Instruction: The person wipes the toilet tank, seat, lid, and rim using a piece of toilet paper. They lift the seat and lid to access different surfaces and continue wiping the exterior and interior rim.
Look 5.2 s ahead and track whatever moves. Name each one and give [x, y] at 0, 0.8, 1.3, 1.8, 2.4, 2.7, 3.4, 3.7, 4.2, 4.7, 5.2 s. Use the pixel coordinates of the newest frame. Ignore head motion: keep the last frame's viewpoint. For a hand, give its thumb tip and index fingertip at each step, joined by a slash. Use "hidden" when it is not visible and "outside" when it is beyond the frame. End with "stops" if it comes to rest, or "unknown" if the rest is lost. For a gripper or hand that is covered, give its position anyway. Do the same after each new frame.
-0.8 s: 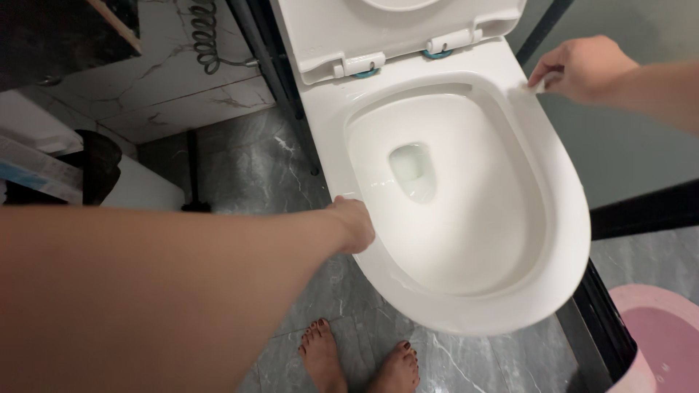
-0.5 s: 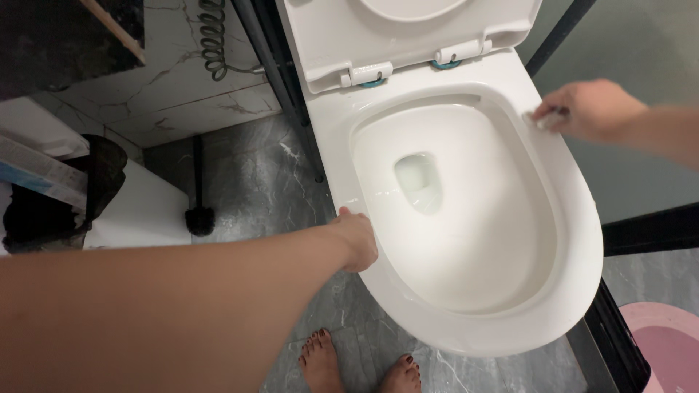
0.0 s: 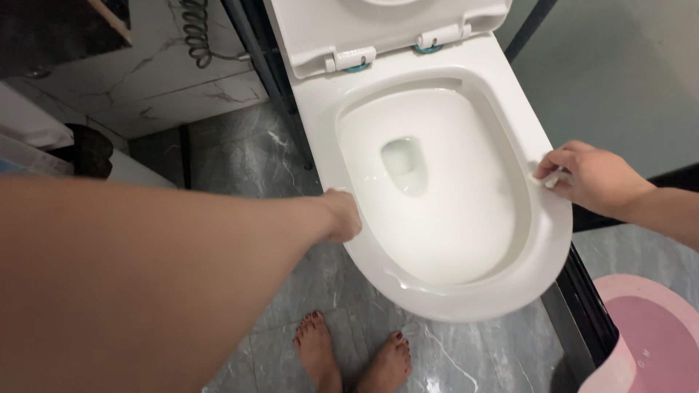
crumpled white toilet paper: [549, 178] [474, 276] [467, 232] [580, 246] hidden hidden hidden hidden hidden hidden hidden
left hand: [328, 230]/[336, 233] [391, 288]/[397, 242] [450, 270]/[460, 201] [574, 287]/[595, 202] unknown
right hand: [551, 188]/[544, 176] [464, 290]/[466, 278] [474, 239]/[481, 216] [587, 259]/[602, 194] unknown

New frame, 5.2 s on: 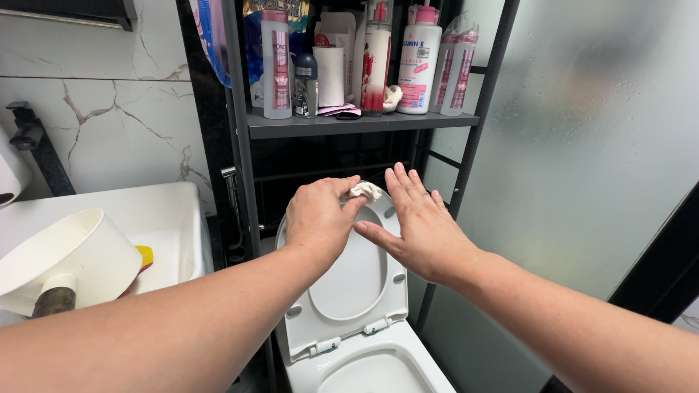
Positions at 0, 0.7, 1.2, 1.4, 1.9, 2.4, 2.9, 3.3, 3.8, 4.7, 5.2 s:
crumpled white toilet paper: [366, 191] [367, 191] [368, 191] [368, 191] [373, 192] [375, 168] [379, 168] [378, 169] [381, 172] [391, 189] [411, 195]
left hand: [363, 200]/[358, 180] [363, 199]/[358, 178] [363, 199]/[358, 177] [363, 200]/[358, 178] [372, 200]/[375, 162] [379, 178]/[374, 109] [384, 177]/[379, 114] [386, 177]/[383, 124] [382, 180]/[384, 132] [386, 197]/[394, 142] [407, 204]/[417, 142]

